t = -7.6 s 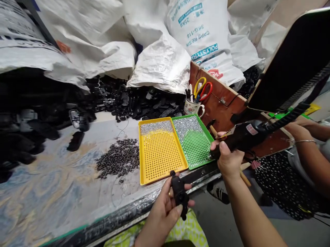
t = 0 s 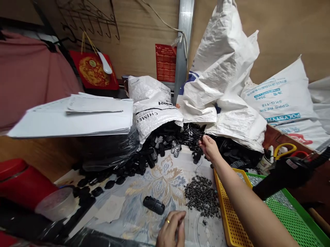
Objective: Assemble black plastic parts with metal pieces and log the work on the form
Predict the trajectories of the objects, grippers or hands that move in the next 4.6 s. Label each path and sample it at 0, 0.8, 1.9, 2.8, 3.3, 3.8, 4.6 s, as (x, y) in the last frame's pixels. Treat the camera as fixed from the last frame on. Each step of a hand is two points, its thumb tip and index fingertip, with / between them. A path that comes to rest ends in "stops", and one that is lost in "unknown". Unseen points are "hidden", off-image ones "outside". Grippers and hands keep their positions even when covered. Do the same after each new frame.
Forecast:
black plastic frame with knobs: (202, 139) (188, 233) (187, 244) (174, 243) outside (195, 246) (183, 236)
left hand: (181, 218)/(185, 211) (173, 239)/(181, 230) (187, 242)/(186, 234) (173, 243)/(173, 233) outside/(195, 239) outside/(198, 238) (182, 236)/(181, 225)
right hand: (204, 135)/(201, 138) outside (213, 229)/(204, 223) (191, 227)/(187, 229) (203, 235)/(200, 239) (202, 235)/(200, 244) (195, 209)/(196, 209)

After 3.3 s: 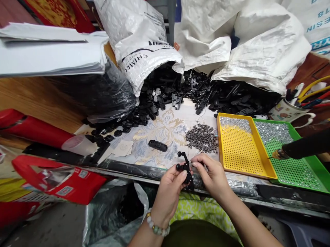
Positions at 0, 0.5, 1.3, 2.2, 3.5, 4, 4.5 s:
black plastic frame with knobs: (187, 170) (189, 170) (180, 164) (176, 163) (197, 163) (200, 161) (213, 176)
left hand: (187, 171)/(189, 165) (191, 175)/(192, 165) (178, 163)/(179, 158) (174, 161)/(174, 155) (197, 164)/(193, 156) (203, 164)/(197, 159) (208, 173)/(208, 162)
right hand: (196, 163)/(193, 165) (195, 163)/(194, 168) (192, 148)/(194, 148) (202, 165)/(197, 165) (210, 171)/(206, 173) (213, 174)/(208, 174) (216, 177)/(215, 182)

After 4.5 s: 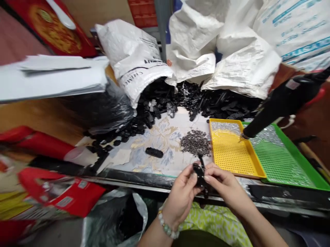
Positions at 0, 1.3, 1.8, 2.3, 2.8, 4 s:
black plastic frame with knobs: (201, 176) (210, 172) (220, 174) (219, 174) (219, 175) (209, 170)
black oblong plastic shell: (154, 152) (176, 163) (201, 170) (203, 171) stops
left hand: (196, 173)/(197, 163) (181, 167)/(181, 158) (201, 168)/(198, 156) (204, 171)/(199, 156) (205, 172)/(199, 155) (205, 177)/(201, 161)
right hand: (204, 176)/(203, 181) (208, 173)/(204, 167) (217, 179)/(213, 173) (216, 179)/(213, 175) (217, 177)/(213, 172) (206, 178)/(207, 179)

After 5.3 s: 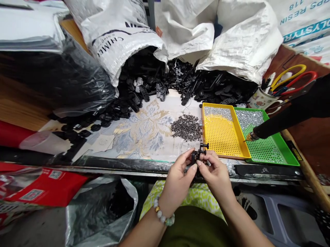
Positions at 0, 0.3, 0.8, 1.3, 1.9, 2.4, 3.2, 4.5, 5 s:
black plastic frame with knobs: (200, 157) (200, 157) (192, 157) (185, 155) (178, 155) (175, 157) (173, 159) (174, 158) (162, 159)
black oblong plastic cover: hidden hidden hidden hidden hidden hidden (189, 125) (172, 161) (162, 162)
left hand: (197, 166)/(194, 149) (196, 165)/(194, 149) (190, 160)/(188, 145) (186, 156)/(185, 147) (178, 153)/(177, 148) (175, 151)/(174, 145) (171, 151)/(175, 146) (178, 162)/(177, 146) (157, 154)/(154, 146)
right hand: (198, 161)/(197, 161) (198, 161)/(196, 159) (194, 160)/(196, 164) (191, 160)/(192, 164) (184, 174)/(178, 168) (210, 104)/(207, 107) (200, 118)/(197, 116) (179, 157)/(176, 146) (170, 170)/(175, 162)

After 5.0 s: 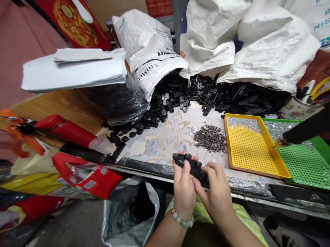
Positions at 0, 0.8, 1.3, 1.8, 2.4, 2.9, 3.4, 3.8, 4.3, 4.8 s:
black electric screwdriver: (307, 128) (307, 128) (307, 128) (307, 128) (307, 128) (307, 128) (307, 128) outside outside outside
black plastic frame with knobs: (190, 167) (191, 167) (210, 174) (203, 171) (204, 166) (212, 166) (232, 179) (253, 194) (266, 197) (268, 197)
black oblong plastic cover: (190, 169) (191, 169) (209, 175) (204, 174) (205, 170) (213, 170) (231, 181) (253, 196) (266, 199) (268, 198)
left hand: (187, 161)/(183, 153) (188, 162)/(187, 156) (208, 176)/(202, 150) (198, 165)/(203, 163) (199, 165)/(201, 159) (211, 167)/(209, 159) (233, 174)/(230, 170) (258, 188)/(255, 185) (278, 193)/(265, 187) (277, 192)/(265, 186)
right hand: (197, 179)/(201, 171) (197, 178)/(200, 173) (216, 176)/(205, 169) (218, 196)/(205, 190) (215, 181)/(213, 177) (227, 181)/(224, 178) (298, 129)/(322, 112) outside outside outside

